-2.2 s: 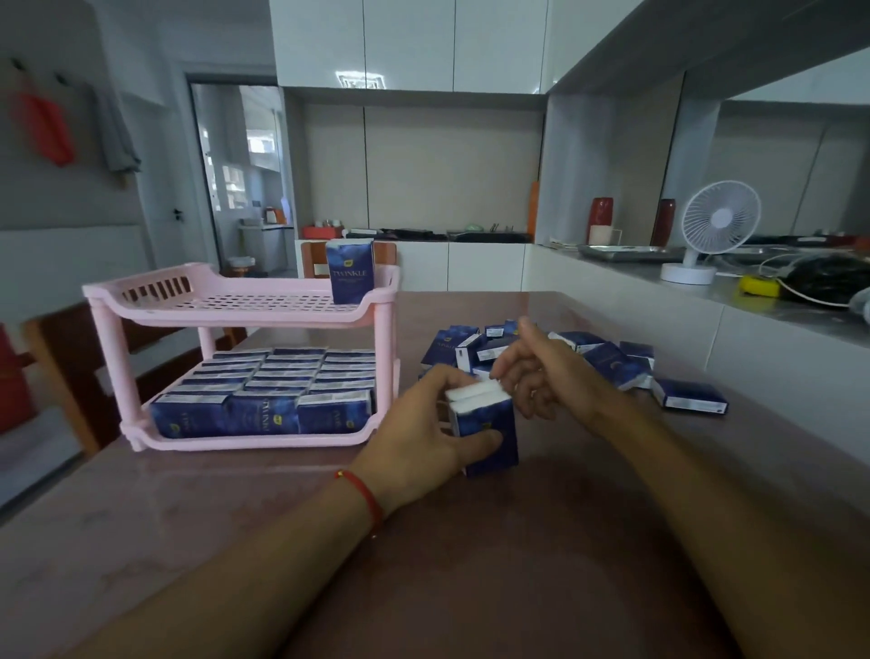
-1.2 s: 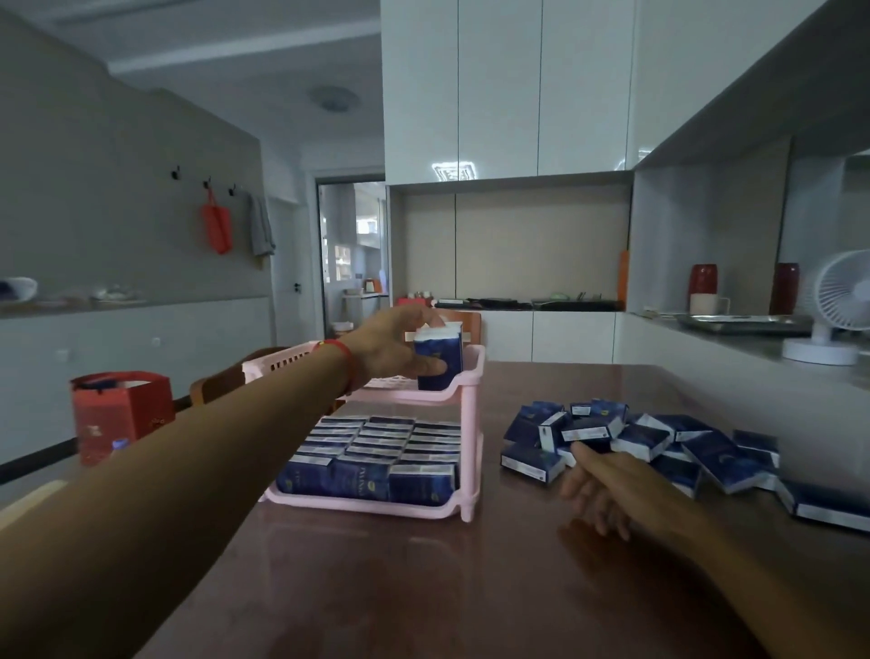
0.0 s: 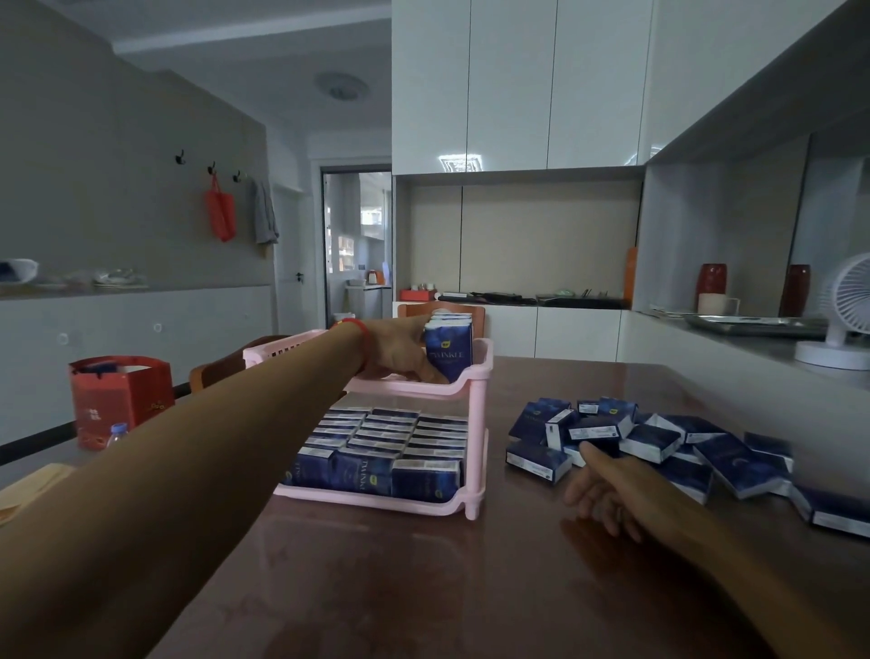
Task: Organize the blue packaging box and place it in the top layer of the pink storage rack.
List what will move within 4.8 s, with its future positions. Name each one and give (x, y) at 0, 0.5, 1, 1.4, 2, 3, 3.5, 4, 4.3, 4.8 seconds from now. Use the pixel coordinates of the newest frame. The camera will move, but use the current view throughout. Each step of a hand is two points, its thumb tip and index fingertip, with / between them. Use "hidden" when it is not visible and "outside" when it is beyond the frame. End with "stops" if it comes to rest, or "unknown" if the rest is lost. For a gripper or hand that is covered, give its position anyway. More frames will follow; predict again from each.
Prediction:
blue Twinkle box: (538, 459) (538, 459) (538, 459) (582, 462) (561, 513) (546, 496) (552, 496) (553, 500) (511, 422) (431, 331)
blue Twinkle box: (738, 465) (738, 465) (738, 465) (738, 465) (722, 450) (597, 509) (570, 530) (560, 534) (521, 456) (428, 348)
left hand: (445, 384)/(458, 353) (424, 358)/(439, 301) (576, 524)/(603, 491) (584, 536)/(560, 497) (562, 515)/(570, 493) (571, 536)/(556, 473) (578, 562)/(558, 480) (568, 542)/(561, 474) (522, 467)/(511, 399) (427, 357)/(432, 309)
right hand: (584, 442)/(568, 501) (575, 454)/(571, 494) (554, 481)/(544, 469) (597, 494)/(579, 440) (717, 460)/(724, 435) (596, 487)/(577, 452) (562, 521)/(565, 479) (592, 406)/(565, 465) (595, 416)/(564, 478) (587, 424)/(569, 484)

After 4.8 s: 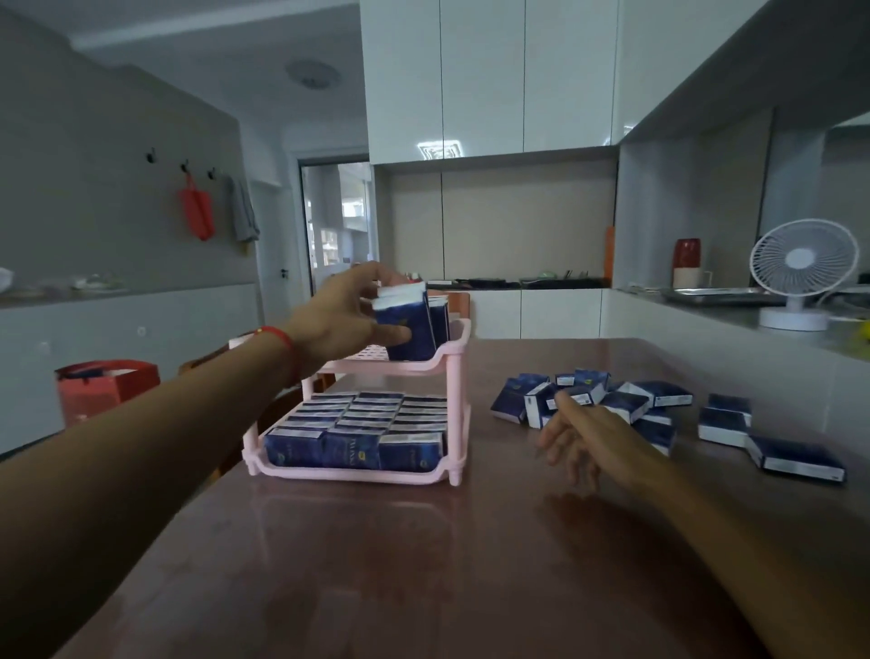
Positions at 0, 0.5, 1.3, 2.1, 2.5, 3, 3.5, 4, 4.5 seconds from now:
blue Twinkle box: (408, 312) (418, 324) (420, 327) (423, 329) hidden hidden hidden hidden hidden
blue Twinkle box: (723, 427) (723, 427) (723, 427) (723, 427) (723, 427) (720, 419) (673, 410) (585, 452) (573, 449)
blue Twinkle box: (795, 458) (795, 458) (795, 458) (795, 458) (795, 458) (795, 458) (758, 440) (727, 425) (701, 413)
left hand: (404, 336)/(407, 292) (411, 347)/(410, 297) (413, 335)/(413, 292) (423, 333)/(423, 283) (416, 315)/(415, 286) (613, 493)/(622, 452) (589, 444)/(589, 446) (596, 480)/(585, 437) (577, 465)/(573, 428)
right hand: (557, 391)/(544, 448) (550, 399)/(540, 454) (547, 402)/(537, 459) (548, 402)/(536, 460) (548, 400)/(539, 458) (711, 421)/(747, 417) (676, 398)/(656, 394) (696, 423)/(702, 397) (694, 429)/(727, 404)

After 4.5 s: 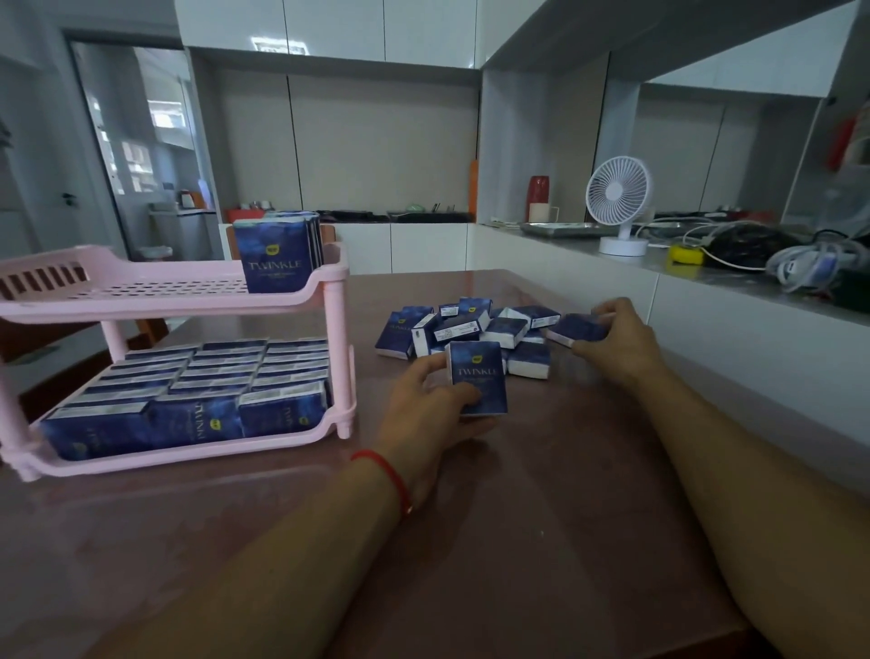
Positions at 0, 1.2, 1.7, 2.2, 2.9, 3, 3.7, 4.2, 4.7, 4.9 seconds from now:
blue Twinkle box: (477, 378) (453, 373) (458, 382) (383, 394) (180, 201) (202, 217) (233, 229) hidden hidden hidden
blue Twinkle box: (578, 329) (483, 386) (467, 407) (400, 433) (173, 213) (196, 226) (225, 242) stops
left hand: (479, 394)/(471, 356) (490, 401)/(460, 365) (473, 434)/(452, 359) (378, 421)/(362, 365) (197, 239)/(196, 192) (211, 248)/(213, 208) (230, 237)/(255, 206) (270, 199)/(278, 216) (252, 173)/(259, 189) (164, 114)/(178, 102)
right hand: (568, 345)/(593, 319) (459, 361)/(473, 335) (448, 403)/(461, 369) (445, 307)/(416, 358) (398, 356)/(379, 339) (401, 351)/(377, 341) (408, 348)/(379, 342) (403, 351)/(376, 350) (394, 356)/(376, 354) (397, 375)/(386, 362)

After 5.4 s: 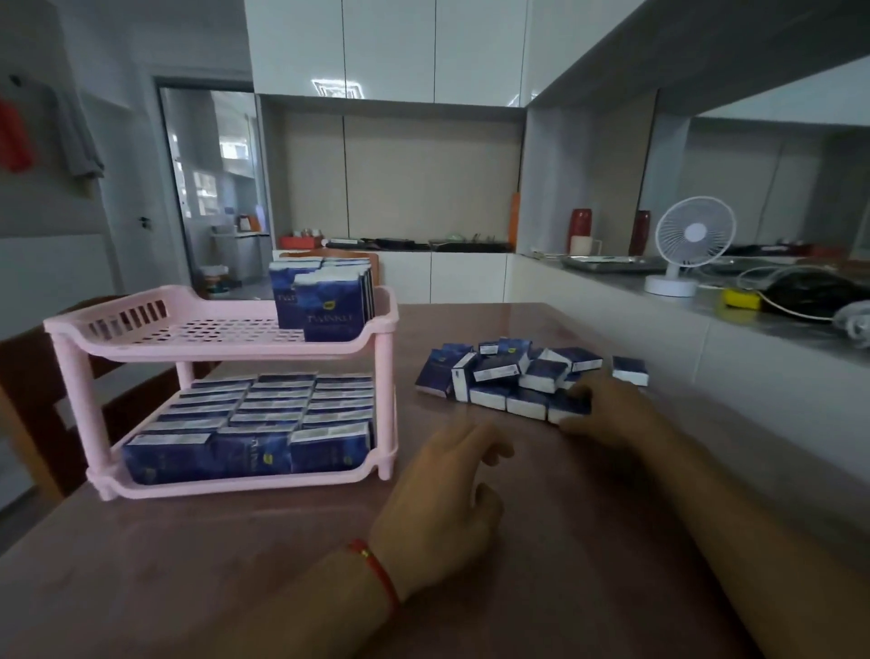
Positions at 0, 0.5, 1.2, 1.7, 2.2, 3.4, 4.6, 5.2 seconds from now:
blue Twinkle box: (568, 405) (511, 427) (472, 448) (448, 437) (463, 438) (274, 294) hidden hidden
blue Twinkle box: (545, 371) (545, 371) (555, 368) (490, 443) (472, 463) (276, 308) stops
left hand: (488, 489)/(518, 452) (502, 454)/(486, 408) (475, 460)/(468, 424) (472, 472)/(464, 423) (478, 483)/(462, 418) (282, 322)/(288, 271) (283, 292)/(282, 250) (464, 497)/(496, 456)
right hand: (561, 424)/(571, 395) (527, 395)/(523, 426) (574, 362)/(562, 361) (504, 407)/(490, 400) (482, 442)/(468, 411) (434, 401)/(419, 435) (438, 402)/(419, 443) (518, 421)/(524, 392)

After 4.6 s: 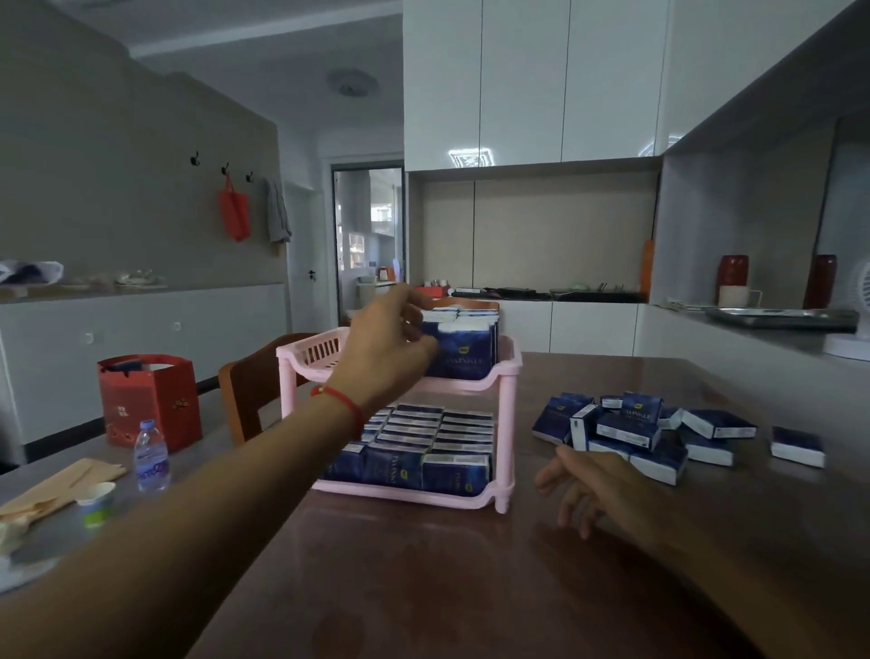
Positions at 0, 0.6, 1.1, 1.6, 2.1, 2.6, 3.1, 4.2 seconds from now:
blue Twinkle box: (659, 459) (651, 462) (614, 486) (575, 504) (563, 497) (549, 479) (523, 490) (420, 338)
blue Twinkle box: (628, 429) (628, 429) (628, 429) (621, 430) (630, 443) (584, 490) (541, 507) (418, 348)
left hand: (428, 336)/(431, 303) (579, 540)/(614, 505) (598, 531)/(585, 472) (581, 524)/(572, 487) (569, 515)/(560, 483) (580, 526)/(565, 487) (550, 513)/(537, 437) (418, 358)/(407, 314)
right hand: (555, 445)/(535, 484) (644, 482)/(652, 452) (632, 447)/(621, 465) (631, 470)/(632, 424) (645, 426)/(641, 402) (588, 463)/(578, 436) (547, 478)/(546, 446) (564, 463)/(556, 479)

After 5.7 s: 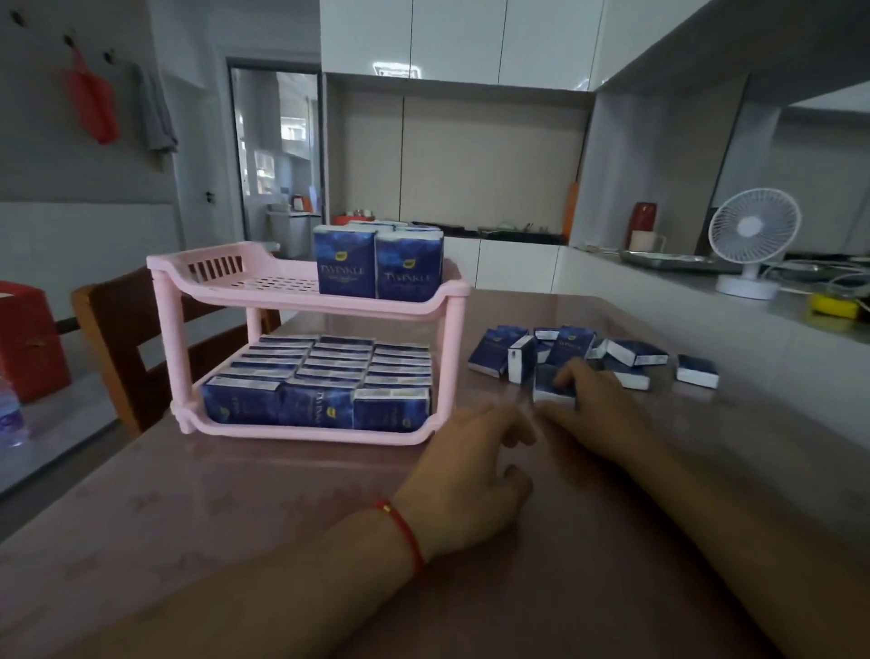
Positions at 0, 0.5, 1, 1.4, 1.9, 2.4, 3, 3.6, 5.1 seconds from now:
blue Twinkle box: (553, 385) (534, 417) (516, 428) (508, 427) (499, 422) (486, 418) (261, 254) (312, 233) hidden
blue Twinkle box: (522, 359) (522, 359) (516, 357) (548, 359) (546, 407) (510, 429) (262, 277) (305, 240) (311, 236)
left hand: (518, 468)/(534, 430) (547, 440)/(522, 380) (523, 437)/(510, 407) (513, 433)/(501, 388) (502, 455)/(514, 379) (522, 449)/(502, 373) (284, 307)/(270, 225) (305, 256)/(317, 223) (512, 441)/(537, 417)
right hand: (536, 404)/(557, 390) (550, 378)/(534, 392) (510, 372)/(504, 337) (557, 369)/(565, 337) (550, 394)/(533, 369) (509, 418)/(504, 379) (502, 388)/(479, 383) (467, 345)/(448, 359) (511, 378)/(522, 362)

